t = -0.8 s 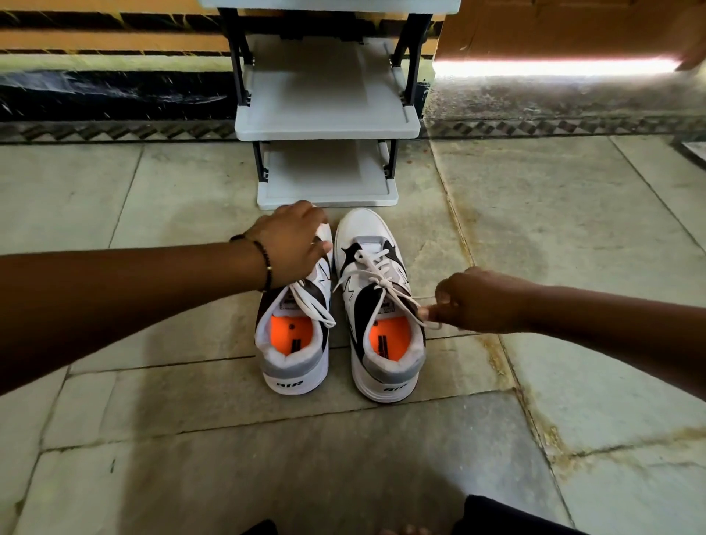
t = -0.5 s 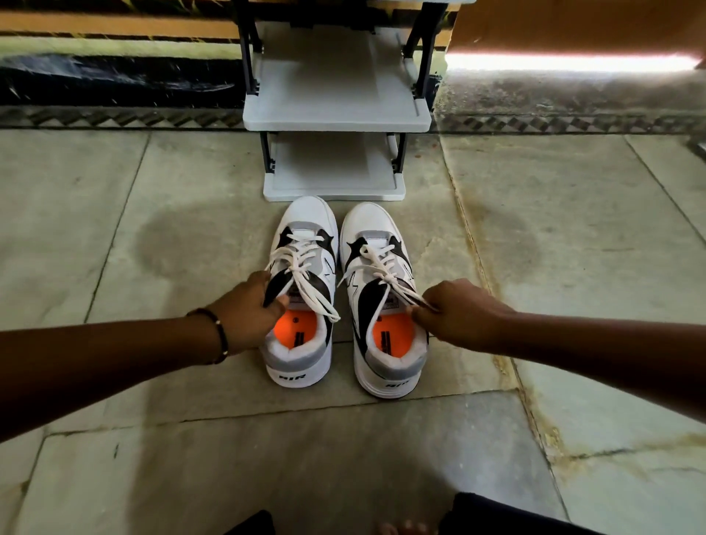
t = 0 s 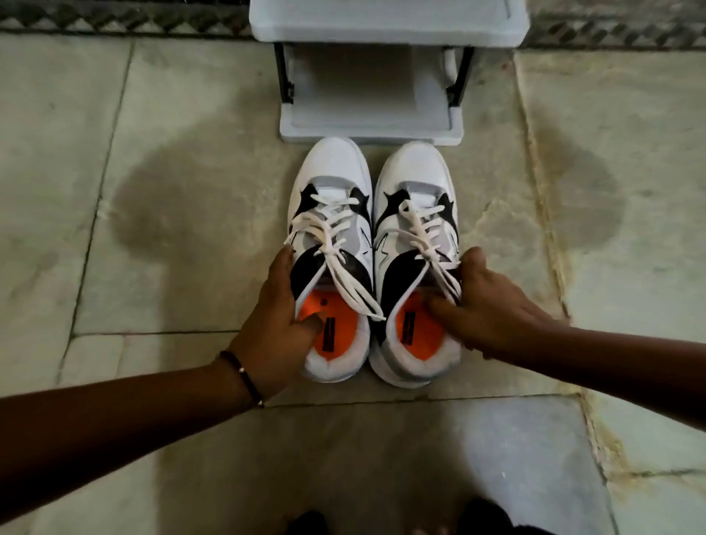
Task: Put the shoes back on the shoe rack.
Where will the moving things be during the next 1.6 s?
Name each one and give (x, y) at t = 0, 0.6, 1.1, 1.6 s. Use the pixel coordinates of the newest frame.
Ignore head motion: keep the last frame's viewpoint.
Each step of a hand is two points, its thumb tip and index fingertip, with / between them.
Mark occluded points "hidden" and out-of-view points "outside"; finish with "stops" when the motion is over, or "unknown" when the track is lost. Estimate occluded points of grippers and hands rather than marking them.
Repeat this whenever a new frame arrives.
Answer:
white and black left sneaker: (330, 260) (322, 223) hidden hidden
white and black right sneaker: (416, 263) (433, 209) hidden hidden
left hand: (323, 308)/(309, 234) (339, 252)/(322, 229) unknown
right hand: (418, 294)/(449, 273) (462, 258)/(482, 249) unknown

